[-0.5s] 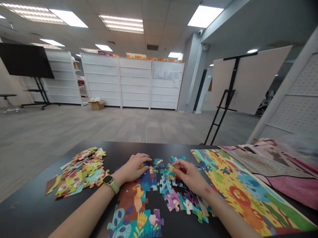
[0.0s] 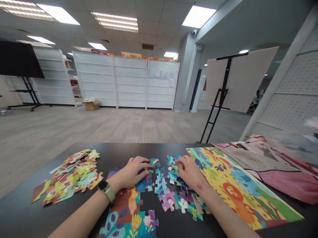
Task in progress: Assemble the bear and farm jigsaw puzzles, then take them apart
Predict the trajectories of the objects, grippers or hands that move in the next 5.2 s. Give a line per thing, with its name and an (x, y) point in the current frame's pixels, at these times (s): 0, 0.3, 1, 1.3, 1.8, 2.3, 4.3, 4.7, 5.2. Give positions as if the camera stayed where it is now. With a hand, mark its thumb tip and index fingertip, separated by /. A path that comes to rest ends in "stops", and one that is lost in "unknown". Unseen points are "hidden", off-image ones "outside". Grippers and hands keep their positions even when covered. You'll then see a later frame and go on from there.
light blue leaf-pattern puzzle piece: (160, 184) (160, 184) (165, 184) (152, 163) (146, 166) (136, 176) outside (88, 237) (92, 237)
red and teal puzzle piece: hidden hidden hidden hidden hidden hidden (212, 185) (147, 184) (120, 186)
left hand: (148, 172)/(155, 167) (150, 172)/(156, 168) (162, 195)/(164, 178) (151, 170)/(153, 158) (149, 170)/(147, 159) (135, 179)/(136, 168) outside/(98, 234) outside/(99, 226) outside/(99, 237)
right hand: (180, 165)/(175, 165) (172, 176)/(164, 174) (178, 172)/(170, 172) (167, 196)/(165, 186) (172, 171)/(168, 172) (171, 169)/(167, 171) (208, 192)/(204, 184) (144, 181)/(142, 178) (125, 181)/(122, 180)

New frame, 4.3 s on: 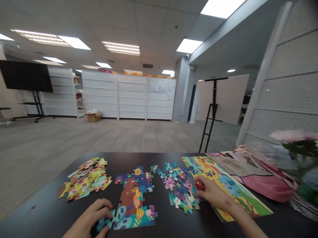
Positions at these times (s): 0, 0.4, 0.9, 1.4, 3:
light blue leaf-pattern puzzle piece: (103, 225) (104, 221) (107, 222) (110, 219) (110, 220)
red and teal puzzle piece: (200, 186) (149, 183) (127, 185) (124, 192) (116, 205)
left hand: (105, 226)/(110, 221) (101, 236)/(113, 212) (108, 231)/(112, 221) (113, 227)/(115, 225) (116, 197)/(120, 194)
right hand: (196, 191)/(193, 185) (145, 180)/(144, 179) (131, 179)/(128, 180) (128, 183)/(125, 183) (128, 182)/(131, 191)

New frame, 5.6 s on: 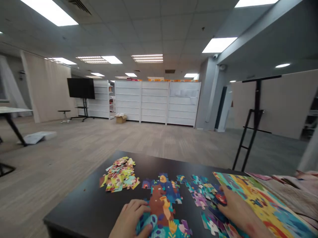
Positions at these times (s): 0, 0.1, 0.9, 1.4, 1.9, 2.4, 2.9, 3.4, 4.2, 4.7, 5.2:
dark blue and red puzzle piece: (221, 198) (218, 201) (147, 199) (147, 199) (147, 199) (147, 199) (147, 199) hidden hidden hidden hidden
left hand: (149, 227)/(151, 214) (149, 223)/(151, 212) (144, 192)/(145, 186) (146, 191)/(145, 187) (145, 192)/(145, 189) (145, 187)/(151, 185) (150, 190)/(154, 188) (169, 172)/(173, 173) (169, 181)/(173, 182) (171, 183)/(174, 185) (172, 182)/(174, 185)
right hand: (220, 204)/(216, 195) (216, 208)/(211, 196) (167, 193)/(162, 182) (166, 198)/(158, 188) (166, 200)/(159, 195) (165, 204)/(159, 200) (165, 206)/(159, 202) (202, 180)/(195, 182) (203, 211)/(198, 193) (202, 201)/(202, 195) (196, 202)/(196, 196)

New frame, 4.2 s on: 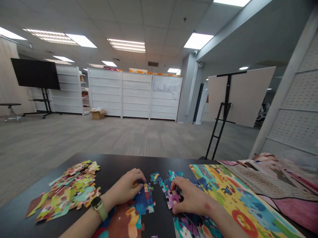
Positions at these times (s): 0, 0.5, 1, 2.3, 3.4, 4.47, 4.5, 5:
puzzle piece with a white rabbit head: (184, 231) (184, 231) (184, 231) (184, 231) outside outside stops
right hand: (176, 216)/(173, 193) (177, 203)/(177, 195) (169, 207)/(170, 197) (170, 200)/(173, 199) outside outside/(209, 235) outside/(210, 237) outside/(220, 225)

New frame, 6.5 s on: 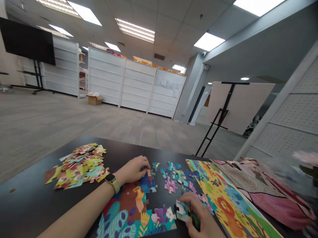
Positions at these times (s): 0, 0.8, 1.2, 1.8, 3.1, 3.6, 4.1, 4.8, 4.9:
puzzle piece with a white rabbit body: (182, 211) (179, 216) stops
puzzle piece with a green plant: (194, 218) (197, 216) (200, 222) stops
teal puzzle piece with white tips: hidden hidden (206, 208) (182, 174) (164, 199) (163, 202) (164, 199) (165, 188) (166, 190)
left hand: (145, 170)/(149, 172) (145, 169)/(149, 172) (148, 188)/(153, 174) (146, 190)/(152, 174) (147, 189)/(152, 174) (147, 189)/(152, 174) (148, 188)/(153, 173) (165, 187)/(158, 191) (166, 191)/(159, 192)
right hand: (186, 221)/(177, 206) (196, 222)/(190, 213) (198, 198)/(191, 192) (182, 178)/(180, 172) (167, 199)/(164, 192) (164, 198)/(158, 196) (166, 193)/(159, 195) (168, 188)/(167, 180) (168, 188)/(167, 182)

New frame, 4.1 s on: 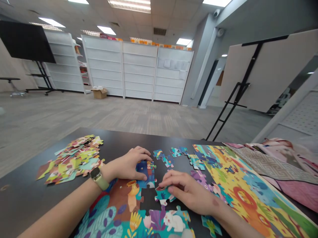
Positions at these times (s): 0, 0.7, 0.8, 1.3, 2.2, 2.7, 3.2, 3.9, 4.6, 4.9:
teal puzzle piece with white tips: (164, 194) (166, 182) (166, 184) (149, 198) (148, 198) (150, 194) stops
left hand: (147, 180)/(153, 164) (165, 180)/(157, 185) (166, 185)/(158, 186) (150, 196)/(148, 188) (147, 191)/(147, 188) (147, 193)/(146, 182) (152, 189)/(149, 182) (149, 190)/(150, 187) (149, 205)/(147, 192) (146, 202)/(149, 190)
right hand: (166, 188)/(157, 189) (169, 182)/(168, 172) (168, 182)/(168, 174) (171, 180)/(167, 177) (169, 186)/(165, 182) (181, 163)/(177, 161) (187, 161)/(182, 163) (179, 179)/(177, 175) (189, 176)/(185, 171) (211, 157)/(200, 149)

